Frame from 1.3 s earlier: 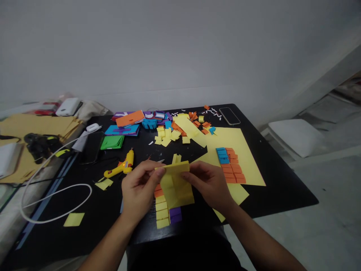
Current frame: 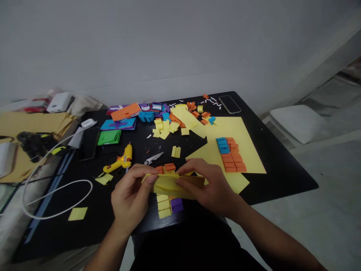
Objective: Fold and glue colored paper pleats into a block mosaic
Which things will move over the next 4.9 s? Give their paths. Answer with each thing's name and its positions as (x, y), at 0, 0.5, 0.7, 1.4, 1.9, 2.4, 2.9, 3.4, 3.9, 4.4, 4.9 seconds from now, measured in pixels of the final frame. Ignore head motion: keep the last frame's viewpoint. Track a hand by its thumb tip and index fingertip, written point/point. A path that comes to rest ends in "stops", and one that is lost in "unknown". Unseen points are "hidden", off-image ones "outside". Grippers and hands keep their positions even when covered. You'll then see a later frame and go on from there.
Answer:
folded yellow paper: (173, 186) (172, 185) (173, 186) (174, 184) (177, 184) (176, 185) (174, 170) (174, 171) (175, 169) (174, 174) (172, 162)
left hand: (153, 174)/(156, 175) (153, 176)/(156, 177) (153, 177)/(155, 176) (146, 176)/(147, 174) (167, 179)/(168, 176) (173, 177)/(175, 175) (167, 163)/(166, 166) (165, 166)/(164, 169) (164, 166)/(164, 168) (167, 169)/(164, 173) (170, 156)/(164, 167)
right hand: (177, 181)/(178, 175) (177, 181)/(178, 182) (179, 181)/(179, 180) (185, 186)/(190, 152) (186, 176)/(191, 176) (183, 177)/(187, 176) (178, 161)/(181, 157) (179, 160)/(182, 157) (181, 158)/(184, 155) (178, 160)/(181, 156) (175, 146)/(172, 149)

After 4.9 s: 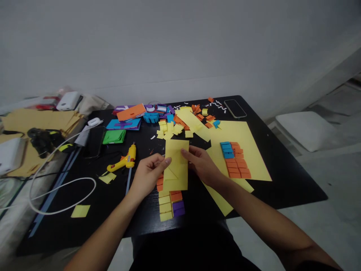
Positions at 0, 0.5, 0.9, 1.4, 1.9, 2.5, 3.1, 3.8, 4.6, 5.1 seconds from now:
folded yellow paper: (176, 165) (188, 161) (188, 161) (188, 165) (187, 164) (185, 168) (185, 169) (192, 149) stops
yellow hot glue gun: (126, 160) (130, 157) (128, 151) (147, 151) (149, 153) (155, 153) (156, 151) (171, 168) (168, 164) (161, 159)
left hand: (174, 159)/(167, 169) (122, 162)/(125, 153) (126, 155)/(126, 150) (151, 155)/(148, 158) (153, 158)/(146, 163) (159, 157)/(150, 163) (160, 155)/(157, 158) (173, 172)/(167, 177) (171, 167)/(161, 174) (163, 163)/(153, 170)
right hand: (180, 149)/(176, 151) (183, 148)/(182, 150) (183, 149)/(184, 151) (182, 151)/(182, 154) (182, 151)/(183, 154) (179, 156)/(179, 158) (179, 156)/(179, 158) (197, 138)/(198, 138) (198, 137)/(200, 138) unknown

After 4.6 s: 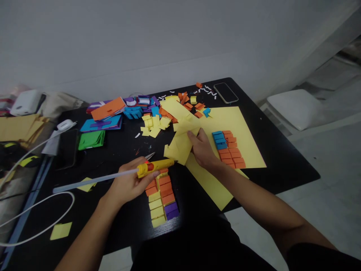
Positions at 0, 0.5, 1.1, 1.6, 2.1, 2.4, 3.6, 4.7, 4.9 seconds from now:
folded yellow paper: (183, 144) (181, 145) (179, 147) (182, 146) (183, 149) (177, 159) (174, 171) (158, 166) (157, 164)
yellow hot glue gun: (153, 167) (144, 162) (110, 151) (108, 162) stops
orange, yellow and purple pleated paper block: (161, 196) (161, 196) (161, 196) (161, 196) (153, 190) (140, 190) (164, 183) (157, 182) (159, 181)
left hand: (157, 170)/(147, 179) (149, 166)/(138, 175) (114, 158)/(112, 154) (130, 174)/(125, 179) (158, 183)/(144, 181) (137, 187)/(134, 171) (159, 171)/(158, 168) (154, 177)/(146, 176) (152, 176)/(145, 174)

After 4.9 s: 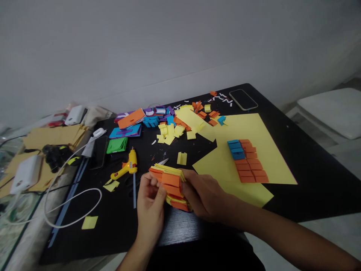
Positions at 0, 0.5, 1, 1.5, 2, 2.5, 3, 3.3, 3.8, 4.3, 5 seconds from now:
orange, yellow and purple pleated paper block: (171, 187) (161, 181) (172, 183) (182, 196) (178, 195) (176, 201) (175, 209) (173, 196) (183, 205) (183, 199) (185, 193)
left hand: (166, 182)/(159, 179) (152, 170)/(155, 167) (150, 190)/(133, 166) (185, 210)/(182, 176) (183, 202)/(174, 173) (169, 198)/(167, 182) (171, 194)/(170, 190) (140, 195)/(154, 168) (133, 179)/(136, 185) (138, 204)/(157, 174) (176, 191)/(169, 177)
right hand: (181, 184)/(172, 179) (167, 207)/(171, 172) (180, 189)/(180, 168) (177, 206)/(176, 177) (177, 203)/(178, 179) (176, 199)/(176, 189) (175, 198)/(180, 191) (196, 177)/(200, 173) (213, 179)/(214, 175) (212, 175)/(212, 171) (192, 186)/(194, 171)

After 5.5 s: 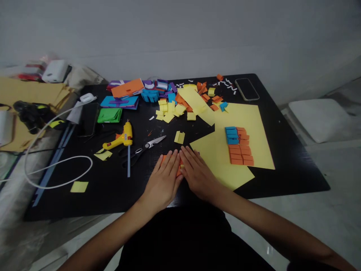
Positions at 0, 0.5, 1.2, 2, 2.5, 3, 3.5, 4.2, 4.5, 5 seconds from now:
left hand: (181, 174)/(182, 155) (184, 181)/(181, 154) (189, 180)/(183, 153) (186, 179)/(183, 154) (186, 178)/(183, 154) (190, 180)/(183, 155) stops
right hand: (183, 168)/(177, 152) (176, 176)/(178, 150) (182, 176)/(186, 148) (180, 178)/(184, 150) (180, 177)/(182, 150) (253, 88)/(247, 94) (246, 97)/(254, 90) (244, 99)/(250, 93) (244, 99)/(251, 92) (268, 87)/(259, 97)

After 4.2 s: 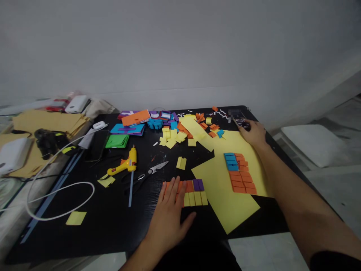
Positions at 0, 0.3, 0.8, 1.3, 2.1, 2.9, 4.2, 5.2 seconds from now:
right hand: (239, 127)/(243, 121) (239, 126)/(245, 121) (257, 121)/(251, 128) (219, 165)/(217, 172) (180, 194)/(175, 192) (184, 196)/(179, 200) (202, 173)/(204, 187) (187, 201)/(183, 176)

